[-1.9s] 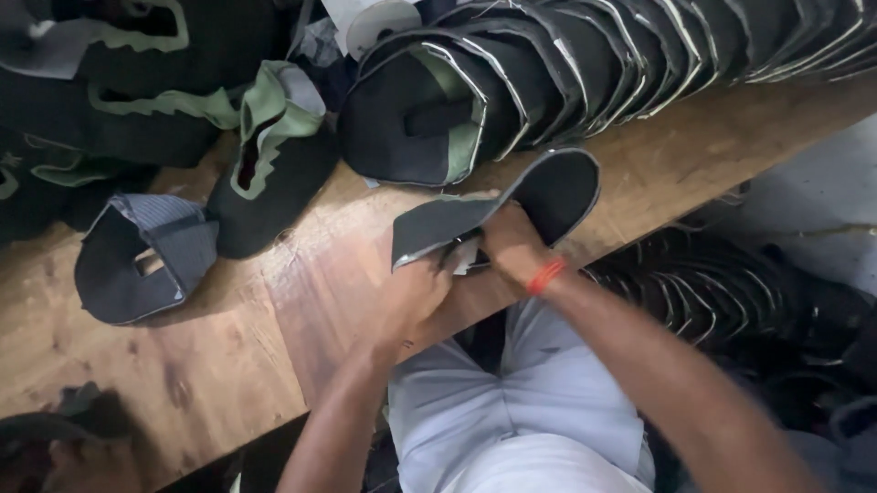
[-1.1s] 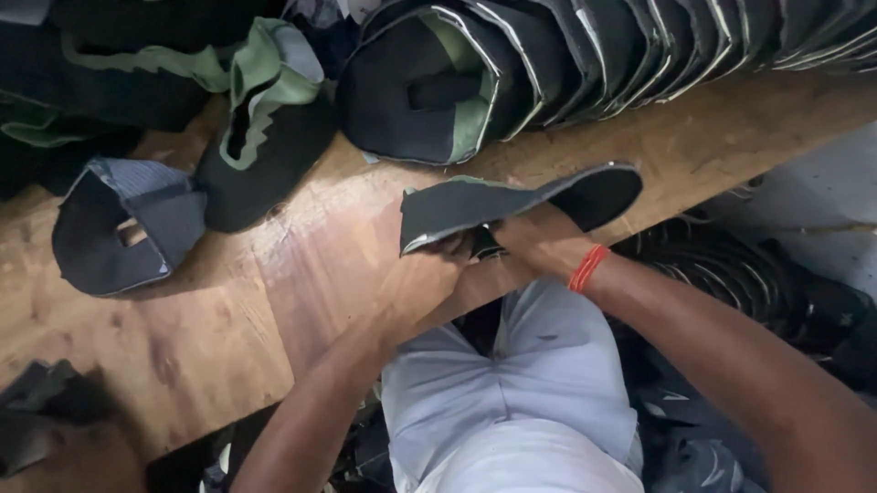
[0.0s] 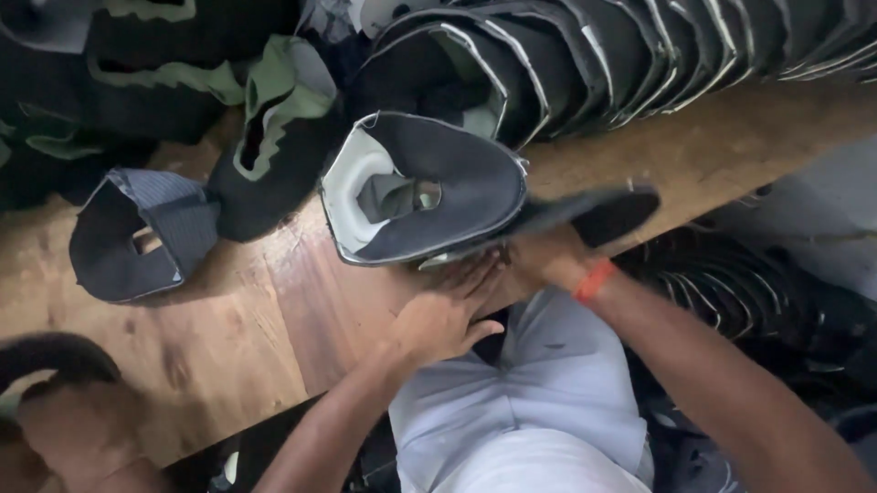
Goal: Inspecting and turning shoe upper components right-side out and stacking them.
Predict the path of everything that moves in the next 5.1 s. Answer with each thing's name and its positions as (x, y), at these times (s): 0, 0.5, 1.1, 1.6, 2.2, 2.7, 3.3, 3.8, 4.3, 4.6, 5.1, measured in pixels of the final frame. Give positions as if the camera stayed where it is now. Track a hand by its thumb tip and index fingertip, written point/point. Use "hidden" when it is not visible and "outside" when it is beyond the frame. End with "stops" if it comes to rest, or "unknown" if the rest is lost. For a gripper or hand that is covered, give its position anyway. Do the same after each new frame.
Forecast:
black shoe upper with green lining: (555, 222) (538, 232) (567, 305) outside outside hidden hidden hidden hidden hidden hidden
black shoe upper with green trim and white heel insert: (422, 189) (422, 189) (460, 198) (424, 212) (410, 217) (479, 255) (487, 281) (427, 235) (441, 216) (459, 193) (457, 191)
left hand: (500, 328)/(497, 268) (510, 319)/(491, 284) (453, 298)/(449, 270) (403, 251)/(407, 232) (345, 221)/(339, 234) (418, 313)/(400, 271) (395, 240)/(365, 193) (454, 354)/(451, 348) (435, 258)/(435, 224) (445, 256)/(450, 219) (436, 258)/(445, 222)
right hand: (513, 252)/(516, 251) (486, 264)/(479, 242) (587, 242)/(564, 204) outside outside (525, 299)/(515, 223) (541, 266)/(494, 247) (495, 244)/(466, 204) (464, 245)/(441, 228) (494, 226)/(484, 211) (485, 215)/(482, 206)

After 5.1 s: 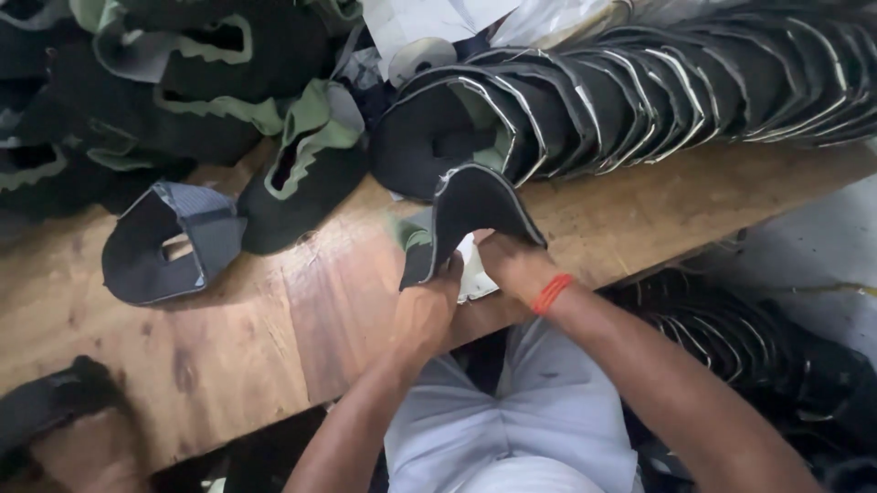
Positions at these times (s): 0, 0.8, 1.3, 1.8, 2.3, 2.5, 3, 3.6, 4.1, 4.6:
black shoe upper with green trim and white heel insert: (466, 226) (480, 249) (473, 247) (483, 207) (483, 212) (498, 210) (487, 226) (496, 224) (461, 221) (467, 232)
left hand: (444, 288)/(454, 254) (464, 290)/(469, 274) (487, 301)/(478, 274) (494, 296)/(484, 262) (489, 288)/(479, 262) (486, 268)/(479, 244) (497, 255)/(493, 238) (490, 272)/(486, 254) (449, 245)/(456, 230) (469, 280)/(472, 238)
right hand: (491, 251)/(488, 242) (495, 281)/(495, 271) (485, 265)/(482, 264) (482, 242)/(485, 241) (495, 253)/(495, 250) (498, 245)/(497, 245) (491, 243)/(484, 239) (496, 269)/(494, 259) (506, 283)/(483, 260) (499, 275)/(494, 263)

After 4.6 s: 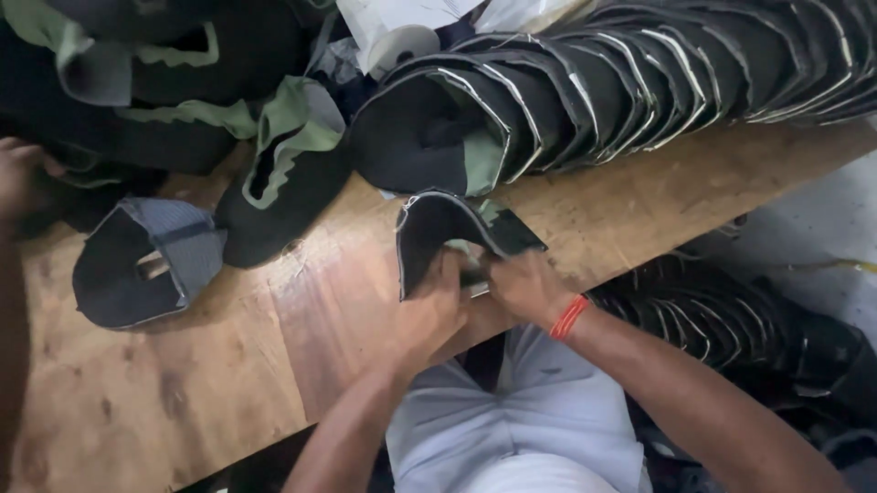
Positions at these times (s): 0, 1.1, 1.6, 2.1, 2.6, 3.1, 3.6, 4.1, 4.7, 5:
black shoe upper with green trim and white heel insert: (459, 236) (477, 249) (471, 227) (482, 261) (486, 248) (496, 239) (512, 239) (428, 250) (440, 250) (435, 256)
left hand: (462, 287)/(464, 243) (456, 296)/(475, 258) (462, 271)/(469, 247) (455, 317)/(468, 275) (465, 312)/(470, 281) (462, 318)/(478, 286) (488, 316)/(493, 292) (432, 265)/(436, 248) (466, 266)/(466, 237) (463, 254)/(459, 240)
right hand: (493, 278)/(488, 265) (496, 271)/(483, 252) (505, 277)/(491, 255) (503, 286)/(496, 258) (505, 281)/(499, 255) (525, 264)/(523, 251) (479, 292)/(478, 267) (480, 266)/(477, 253) (483, 258)/(476, 248) (479, 258)/(472, 242)

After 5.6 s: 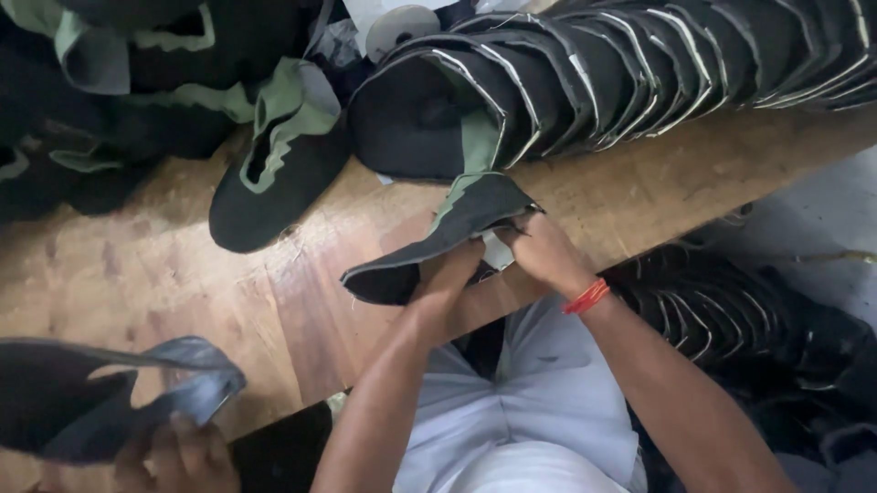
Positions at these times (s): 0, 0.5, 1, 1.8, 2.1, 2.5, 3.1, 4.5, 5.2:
black shoe upper with green trim and white heel insert: (449, 236) (445, 227) (449, 234) (450, 245) (457, 253) (455, 246) (444, 242) (428, 246) (518, 230)
left hand: (476, 225)/(470, 209) (456, 232)/(456, 199) (456, 233)/(461, 208) (486, 263)/(492, 235) (465, 260)/(467, 230) (454, 261)/(454, 231) (445, 258)/(445, 227) (483, 280)/(482, 248) (462, 246)/(467, 224)
right hand: (499, 230)/(490, 211) (495, 250)/(493, 239) (510, 267)/(494, 249) (500, 278)/(486, 264) (486, 302)/(485, 268) (481, 307)/(474, 259) (474, 293)/(470, 256) (481, 224)/(457, 193) (504, 243)/(494, 228)

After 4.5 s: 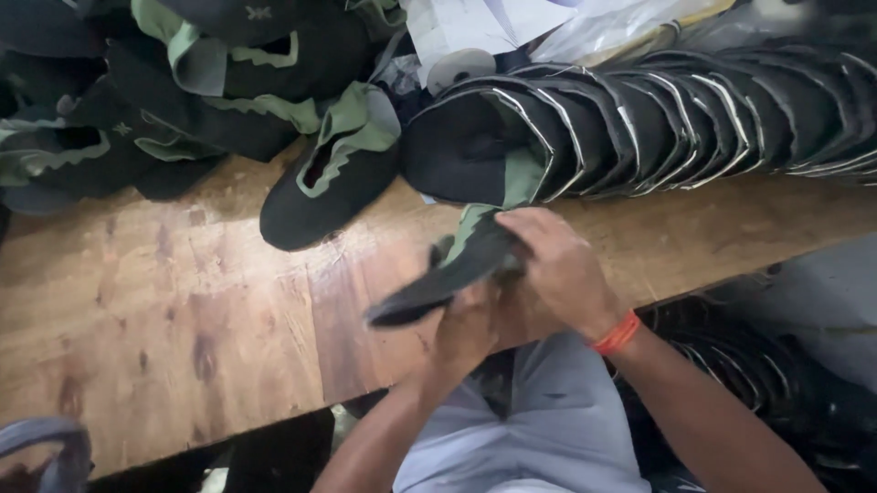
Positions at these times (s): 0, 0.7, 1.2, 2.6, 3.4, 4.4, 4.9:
black shoe upper with green trim and white heel insert: (459, 267) (542, 264) (547, 253) (540, 252) (541, 267) (558, 270) (539, 278)
left hand: (504, 307)/(506, 277) (489, 272)/(495, 253) (482, 273)/(490, 260) (495, 282)/(506, 264) (495, 318)/(498, 282) (517, 367)/(516, 304) (515, 371)/(509, 345)
right hand: (516, 251)/(498, 220) (526, 276)/(517, 261) (514, 278)/(512, 239) (527, 267)/(515, 247) (529, 282)/(521, 265) (541, 289)/(525, 265) (472, 357)/(454, 344)

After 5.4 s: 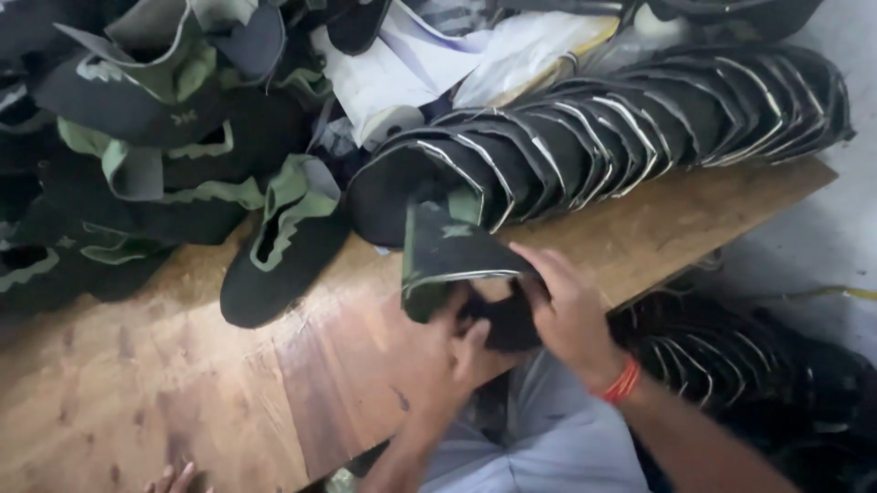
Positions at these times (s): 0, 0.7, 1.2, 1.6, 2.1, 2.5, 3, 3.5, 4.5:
black shoe upper with green lining: (747, 16) (747, 16) (747, 16) (747, 16) (747, 16) (747, 16) (747, 16) (819, 384) (775, 407)
black shoe upper with green trim and white heel insert: (473, 271) (372, 248) (401, 219) (434, 201) (479, 263) hidden hidden hidden hidden
nested stack of black shoe uppers: (603, 144) (603, 144) (573, 171) (580, 165) (627, 231) (666, 383) (652, 375) (653, 359) (671, 365)
left hand: (478, 337)/(477, 307) (432, 213)/(400, 196) (518, 178)/(488, 173) (547, 175)/(525, 164) (614, 278)/(586, 248) unknown
right hand: (527, 281)/(517, 254) (569, 420)/(559, 411) (786, 157)/outside (776, 129)/(840, 65) outside outside (790, 401)/(825, 400) (749, 424)/(769, 431) (733, 459)/(732, 460)

